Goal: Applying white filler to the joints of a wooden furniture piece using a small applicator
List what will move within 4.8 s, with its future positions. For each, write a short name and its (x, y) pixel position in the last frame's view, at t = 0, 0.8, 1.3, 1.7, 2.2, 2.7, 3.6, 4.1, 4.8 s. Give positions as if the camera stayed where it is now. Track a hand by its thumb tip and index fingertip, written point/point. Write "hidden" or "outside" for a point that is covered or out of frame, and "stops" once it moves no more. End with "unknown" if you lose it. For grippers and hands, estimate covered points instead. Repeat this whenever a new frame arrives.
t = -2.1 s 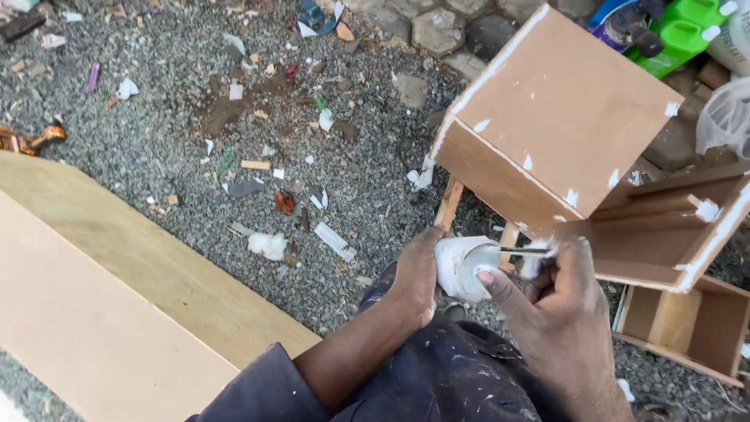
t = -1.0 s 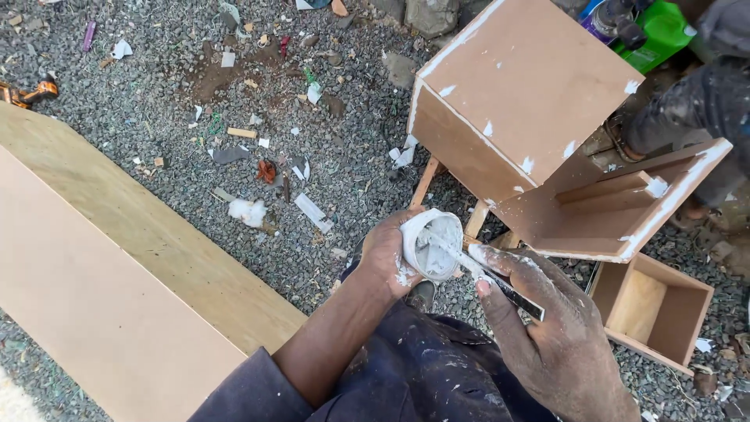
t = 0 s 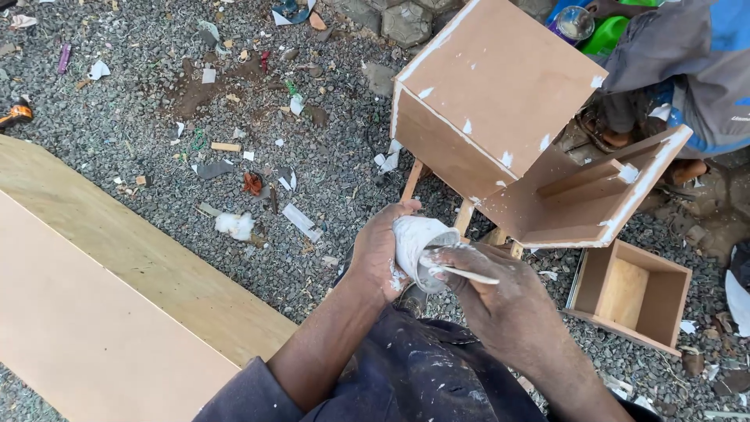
small white plastic filler cup: (424, 252) (423, 250) (432, 269) (446, 270) (462, 259) (465, 268) (475, 276) (474, 259) (481, 254)
thin metal applicator blade: (464, 274) (458, 244) (483, 294) (496, 276) (517, 250) (505, 279) (526, 277) (523, 236) (538, 236)
left hand: (411, 208)/(418, 205) (404, 214)/(418, 208) (421, 227)/(423, 228) (433, 234)/(435, 237) (455, 231)/(456, 232) (464, 232)/(467, 234) (468, 242)/(468, 246) (470, 221)/(476, 230) (469, 213)/(480, 224)
right hand: (448, 270)/(439, 256) (438, 256)/(451, 246) (435, 289)/(418, 261) (461, 287)/(466, 287) (485, 275)/(473, 267) (471, 283)/(470, 264) (485, 289)/(490, 299) (498, 274)/(492, 260) (515, 262)/(513, 255)

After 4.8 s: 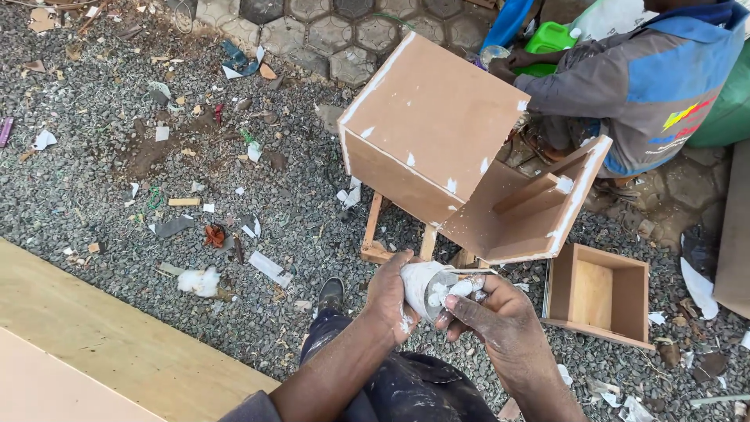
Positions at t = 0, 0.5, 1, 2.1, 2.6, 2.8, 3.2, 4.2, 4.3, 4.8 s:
small white plastic filler cup: (428, 291) (424, 283) (432, 298) (452, 322) (452, 316) (450, 311) (447, 302) (450, 306) (452, 307) (451, 299)
thin metal applicator blade: (469, 271) (466, 271) (487, 289) hidden hidden (512, 303) (510, 289) (514, 286) (516, 287) (514, 276)
left hand: (411, 251)/(424, 261) (415, 243)/(416, 252) (427, 268)/(425, 270) (445, 289)/(437, 298) (446, 286)/(448, 289) (438, 281)/(443, 287) (437, 275)/(436, 277) (445, 275)/(449, 279) (446, 274)/(447, 281) (441, 264)/(447, 277)
right hand: (449, 300)/(450, 292) (441, 299)/(439, 286) (447, 318)/(456, 331) unknown

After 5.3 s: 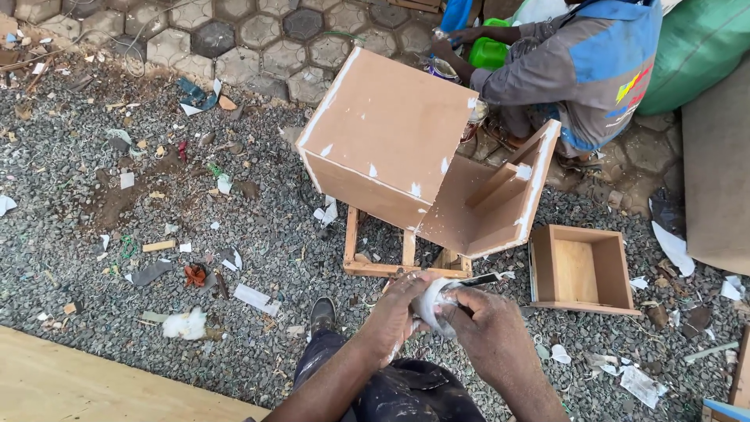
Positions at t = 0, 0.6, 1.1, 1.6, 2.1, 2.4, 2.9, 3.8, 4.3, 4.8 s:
small white plastic filler cup: (436, 305) (436, 296) (432, 289) (432, 276) (434, 269) (439, 262) (442, 228) (474, 215) (488, 244) (438, 252)
thin metal applicator blade: (479, 280) (470, 274) (470, 279) (471, 261) (471, 241) (478, 239) (483, 218) (510, 209) (501, 233) hidden
left hand: (426, 278)/(440, 278) (445, 319)/(430, 271) (432, 300)/(423, 261) (438, 298)/(425, 259) (445, 296)/(426, 258) (450, 287)/(432, 253) (443, 253)/(438, 220) (472, 230)/(473, 204) (493, 252)/(485, 238) (432, 242)/(437, 244)
right hand: (446, 306)/(445, 313) (458, 306)/(457, 290) (467, 306)/(461, 293) (461, 303)/(459, 294) (473, 282)/(466, 273) (470, 271)/(465, 258) (464, 222)/(460, 220) (499, 220)/(493, 226) (511, 247)/(511, 247) (475, 252)/(473, 249)

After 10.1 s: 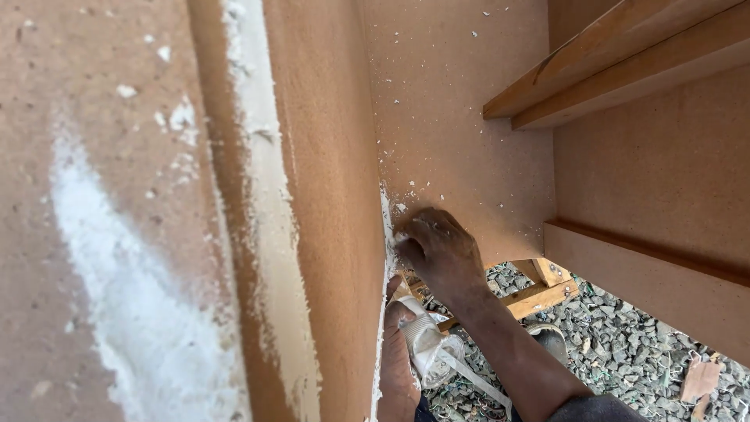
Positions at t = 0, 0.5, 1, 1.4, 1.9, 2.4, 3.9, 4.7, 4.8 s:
small white plastic filler cup: hidden hidden hidden (435, 342) (440, 357) (434, 353) (421, 360) (417, 353) (420, 353)
thin metal applicator blade: hidden hidden hidden (477, 360) (479, 383) (480, 379) (452, 371) stops
right hand: (397, 238)/(401, 234) (391, 205)/(392, 209) (397, 235)/(386, 240) (403, 240)/(386, 226) (415, 293)/(388, 299) (408, 249)/(399, 217) (401, 275)/(409, 274) (401, 272)/(412, 261) (403, 271)/(413, 257)

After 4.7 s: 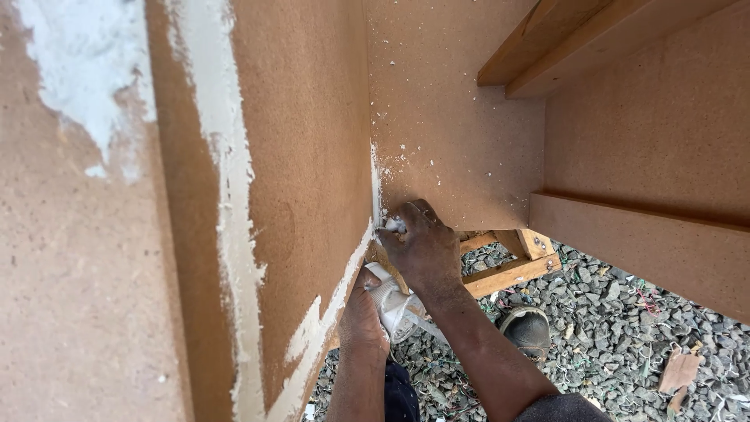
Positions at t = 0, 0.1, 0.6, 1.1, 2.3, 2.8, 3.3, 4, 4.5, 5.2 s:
small white plastic filler cup: (393, 308) (395, 308) (404, 301) (398, 295) (437, 356) outside hidden hidden hidden hidden
thin metal applicator blade: (427, 326) (427, 324) (438, 323) (425, 308) (487, 394) hidden hidden hidden hidden hidden
left hand: (376, 277)/(366, 271) (377, 274)/(365, 265) (385, 265)/(379, 235) (391, 256)/(386, 231) (408, 318)/(423, 313) outside unknown
right hand: (383, 230)/(394, 221) (385, 230)/(396, 217) (393, 234)/(393, 213) (385, 221)/(391, 220) (494, 411)/(518, 408) outside unknown

